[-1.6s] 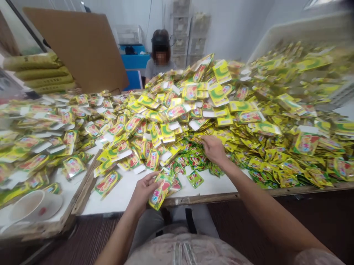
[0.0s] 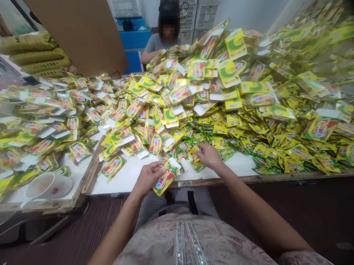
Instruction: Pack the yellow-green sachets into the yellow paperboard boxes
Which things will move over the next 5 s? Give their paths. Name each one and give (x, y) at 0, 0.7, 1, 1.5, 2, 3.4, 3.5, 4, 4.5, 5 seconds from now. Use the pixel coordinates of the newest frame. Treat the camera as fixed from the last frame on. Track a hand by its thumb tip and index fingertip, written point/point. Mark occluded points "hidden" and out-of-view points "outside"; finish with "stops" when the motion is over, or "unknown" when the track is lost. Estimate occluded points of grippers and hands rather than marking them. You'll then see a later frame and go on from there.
yellow paperboard box: (165, 179) (176, 180) (177, 181) (173, 176) (174, 176) (173, 183) (171, 185) (170, 184) hidden hidden
yellow-green sachet: (195, 153) (189, 165) hidden hidden hidden hidden hidden hidden hidden hidden
yellow sachet: hidden hidden (197, 152) (196, 153) (185, 160) (179, 166) hidden hidden hidden hidden
yellow sachet: hidden hidden hidden hidden hidden hidden hidden hidden (215, 146) (201, 158)
left hand: (169, 170)/(167, 165) (181, 170)/(178, 167) (183, 168)/(180, 166) (177, 166)/(174, 164) (178, 168)/(175, 164) (178, 173)/(177, 168) (178, 174)/(177, 169) (176, 179)/(176, 173) unknown
right hand: (193, 151)/(193, 150) (188, 164)/(191, 169) (182, 165)/(185, 168) (196, 153)/(198, 151) (182, 160)/(189, 161) (178, 171)/(182, 176) (178, 172)/(179, 178) (172, 173)/(172, 179) (217, 151)/(212, 141) (201, 158)/(201, 157)

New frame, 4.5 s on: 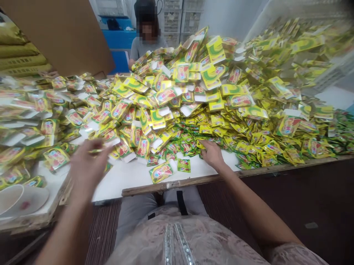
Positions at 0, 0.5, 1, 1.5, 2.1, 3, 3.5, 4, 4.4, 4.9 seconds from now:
yellow paperboard box: (161, 172) (165, 171) (163, 169) (162, 172) (164, 171) (159, 176) (161, 176) (160, 175) (158, 178) (160, 180)
yellow sachet: (201, 145) (188, 157) (181, 155) (176, 161) hidden hidden hidden hidden hidden hidden
green sachet: (184, 166) (184, 166) (184, 166) (184, 166) (184, 166) (172, 161) (170, 164) (168, 162) (169, 165) (171, 167)
right hand: (204, 149)/(199, 140) (188, 157)/(188, 156) (182, 155)/(181, 151) (178, 160)/(172, 159) (179, 160)/(181, 156) (173, 162)/(181, 163) (172, 169)/(174, 169) (170, 163)/(170, 163) (169, 164)/(172, 167) (170, 170)/(175, 170)

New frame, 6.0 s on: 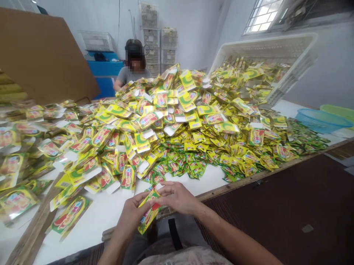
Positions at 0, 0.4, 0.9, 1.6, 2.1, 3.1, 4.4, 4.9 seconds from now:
yellow paperboard box: (149, 211) (135, 207) hidden hidden hidden hidden hidden hidden
yellow paperboard box: (128, 177) (128, 177) (128, 177) (128, 177) (128, 177) (128, 177) (122, 169) (126, 178)
green sachet: hidden (154, 190) (154, 190) (144, 191) (151, 198) (147, 193) (151, 191) (151, 191)
yellow sachet: hidden hidden (177, 162) (167, 182) (169, 184) (168, 183) (159, 191) (159, 192)
left hand: (157, 200)/(157, 193) (137, 193)/(137, 191) unknown
right hand: (155, 199)/(154, 202) (171, 173)/(167, 168) (180, 159)/(179, 156) (162, 184)/(163, 176) (153, 195)/(154, 195) (166, 185)/(169, 182) (154, 192)/(153, 188) (154, 192)/(154, 187)

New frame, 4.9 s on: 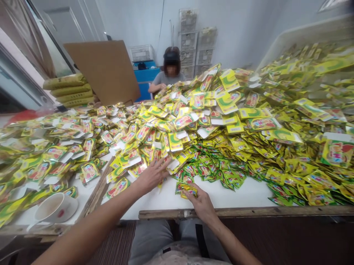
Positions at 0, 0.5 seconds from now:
yellow paperboard box: (159, 171) (168, 181)
yellow sachet: (189, 191) (207, 176)
left hand: (161, 176)/(167, 174) (170, 183)/(166, 182)
right hand: (184, 190)/(183, 186) (200, 175)/(202, 169)

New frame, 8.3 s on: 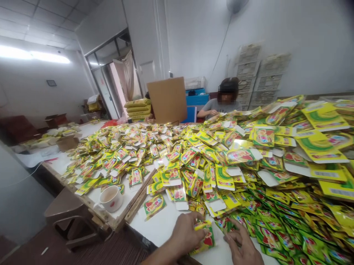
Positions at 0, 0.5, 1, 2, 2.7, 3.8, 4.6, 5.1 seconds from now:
yellow paperboard box: (223, 204) (223, 204) (223, 205) (220, 244) (233, 255) outside outside outside
yellow-green sachet: hidden hidden hidden hidden hidden hidden outside (251, 258)
left hand: (207, 232)/(203, 222) (158, 147)/(139, 135) (209, 234)/(209, 231) (224, 237)/(215, 230) (235, 248)/(231, 239) (255, 264)/(249, 252) outside/(247, 252) (233, 257)/(229, 246)
right hand: (227, 232)/(229, 220) (229, 231)/(227, 219) (232, 201)/(238, 196) (267, 228)/(256, 213) (266, 251)/(263, 240) outside outside (256, 263)/outside

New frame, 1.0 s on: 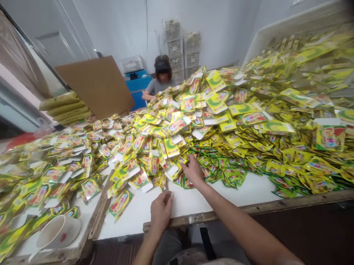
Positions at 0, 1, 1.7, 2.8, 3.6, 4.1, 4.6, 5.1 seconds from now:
yellow paperboard box: (176, 169) (177, 197) (186, 199) (198, 204) (197, 206) (183, 213) (179, 209) (178, 218)
yellow-green sachet: hidden hidden hidden hidden (237, 159) (195, 193) (192, 189) (191, 200)
left hand: (172, 195)/(172, 193) (179, 191)/(175, 190) (186, 193)/(185, 188) (197, 195)/(196, 189) (197, 196)/(195, 190) (185, 200)/(184, 194) (179, 199)/(179, 192) (182, 202)/(182, 198)
right hand: (182, 162)/(186, 157) (204, 167)/(198, 161) (203, 182)/(202, 176) (240, 167)/(236, 165) (241, 159)/(240, 159) (197, 194)/(203, 196) (202, 194)/(199, 199) (196, 202)/(202, 203)

